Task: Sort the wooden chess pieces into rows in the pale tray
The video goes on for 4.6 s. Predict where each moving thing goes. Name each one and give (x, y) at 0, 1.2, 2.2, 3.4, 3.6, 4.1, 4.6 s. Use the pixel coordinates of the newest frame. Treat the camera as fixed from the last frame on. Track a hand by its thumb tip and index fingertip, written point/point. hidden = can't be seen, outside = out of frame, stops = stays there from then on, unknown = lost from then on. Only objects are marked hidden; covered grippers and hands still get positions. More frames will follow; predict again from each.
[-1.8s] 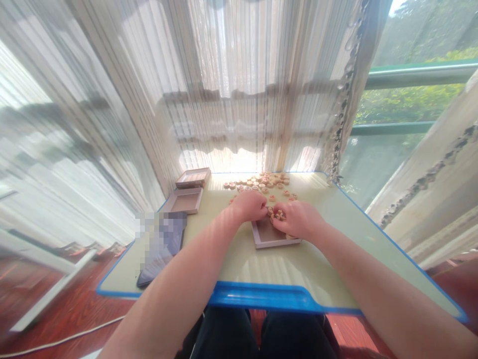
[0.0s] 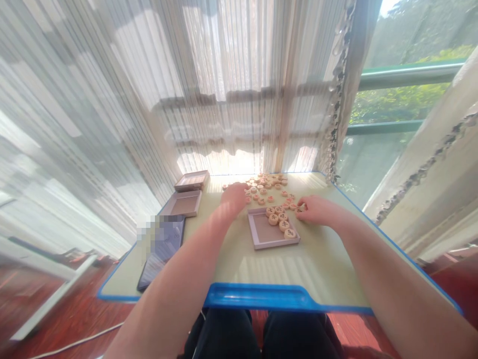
left hand: (242, 197)/(250, 191) (235, 202)/(238, 198) (273, 206)/(274, 192) (263, 208)/(261, 208) (264, 209)/(262, 208) (263, 209)/(261, 207) (263, 203)/(259, 207)
right hand: (299, 214)/(298, 208) (293, 208)/(291, 205) (277, 209)/(272, 203) (270, 232)/(267, 231) (273, 231)/(273, 231) stops

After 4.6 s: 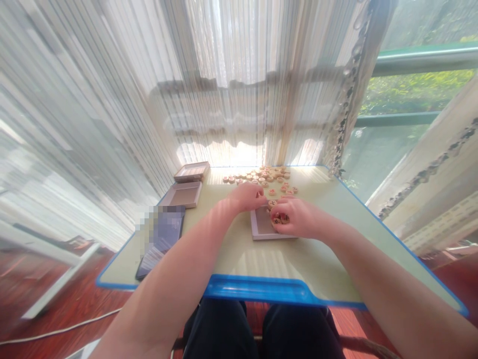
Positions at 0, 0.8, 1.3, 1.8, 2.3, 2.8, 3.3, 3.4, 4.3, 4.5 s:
left hand: (264, 196)/(260, 200) (252, 179)/(254, 182) (260, 182)/(259, 191) (266, 186)/(256, 197) (265, 186)/(253, 198) (264, 178)/(260, 184) (266, 181)/(265, 181) (265, 181)/(264, 182) (258, 204)/(261, 200) (256, 200)/(259, 200)
right hand: (277, 223)/(277, 223) (287, 189)/(284, 186) (285, 189)/(281, 188) (275, 186)/(271, 183) (278, 189)/(273, 186) (278, 181)/(279, 177) (267, 188)/(266, 183) (267, 188)/(265, 183) (273, 187)/(275, 185) (272, 189)/(273, 187)

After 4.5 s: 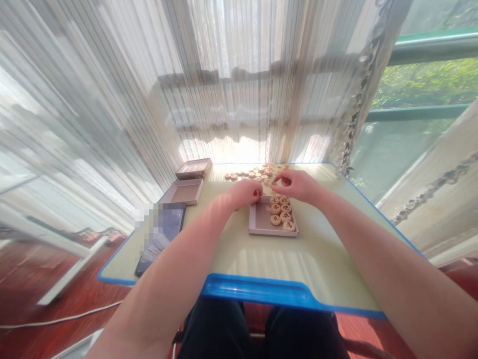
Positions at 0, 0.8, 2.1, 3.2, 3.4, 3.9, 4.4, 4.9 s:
pale square tray: (273, 216) (265, 205) stops
left hand: (258, 198)/(261, 198) (249, 189)/(251, 191) (241, 181)/(246, 176) (241, 165)/(248, 175) (263, 187)/(255, 190) (270, 203)/(259, 203) (271, 202)/(261, 204) (269, 198)/(260, 204)
right hand: (274, 187)/(276, 185) (269, 204)/(274, 203) (281, 181)/(282, 176) (284, 183)/(281, 185) stops

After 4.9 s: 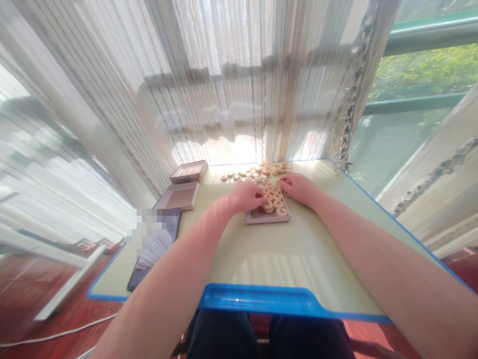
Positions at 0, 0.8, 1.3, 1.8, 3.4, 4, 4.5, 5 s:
round wooden chess piece with red marking: (230, 208) (230, 208) (230, 208) (230, 208) hidden hidden hidden (254, 205)
left hand: (267, 199)/(258, 206) (241, 181)/(240, 177) (232, 182)/(239, 173) (228, 186)/(234, 176) unknown
right hand: (280, 182)/(279, 185) (295, 169)/(295, 163) (284, 175)/(278, 169) (282, 177)/(277, 170) (288, 178)/(286, 179) (288, 178)/(287, 177) (278, 182)/(276, 180) (272, 203)/(265, 203)

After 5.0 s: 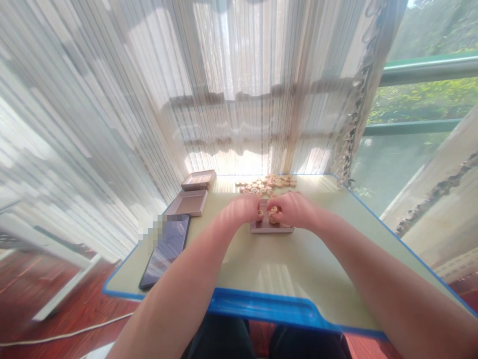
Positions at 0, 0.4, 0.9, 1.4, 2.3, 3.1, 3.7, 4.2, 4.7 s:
round wooden chess piece with red marking: (259, 215) (258, 216) (259, 218) (260, 219) (262, 223) (270, 224) (274, 224) stops
left hand: (261, 218)/(258, 212) (260, 218)/(257, 214) (260, 220)/(257, 215) (261, 220)/(260, 215) (260, 227)/(261, 222) (264, 226)/(266, 225) (267, 225)/(262, 225) (268, 228)/(261, 226) (270, 226)/(262, 226)
right hand: (276, 214)/(270, 214) (277, 218)/(269, 217) (276, 216)/(270, 213) (281, 194)/(279, 198) (287, 191)/(292, 200) (290, 187)/(287, 187) (288, 188)/(287, 180) (284, 190)/(283, 184) (284, 191)/(282, 186)

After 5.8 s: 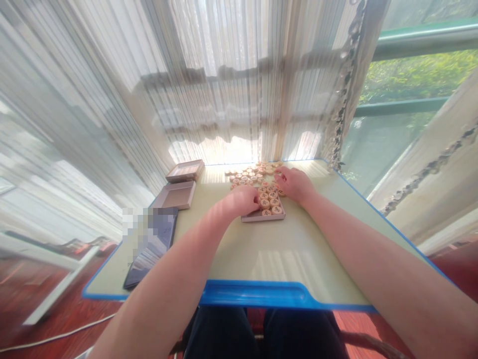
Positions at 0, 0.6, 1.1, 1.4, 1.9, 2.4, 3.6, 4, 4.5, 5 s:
left hand: (258, 207)/(253, 210) (255, 206)/(253, 210) (251, 190)/(252, 194) (246, 194)/(249, 191) (245, 193)/(243, 192) (246, 189)/(242, 190) (235, 180)/(242, 187) (249, 206)/(256, 195) (254, 212)/(263, 206) (253, 212)/(262, 206)
right hand: (277, 176)/(274, 173) (290, 177)/(284, 171) (285, 180)/(283, 179) (286, 179)/(284, 179) (287, 178)/(290, 178) (287, 178)/(289, 179) (274, 186)/(270, 179) (268, 208)/(265, 201) (265, 209)/(263, 203) (265, 210)/(266, 206)

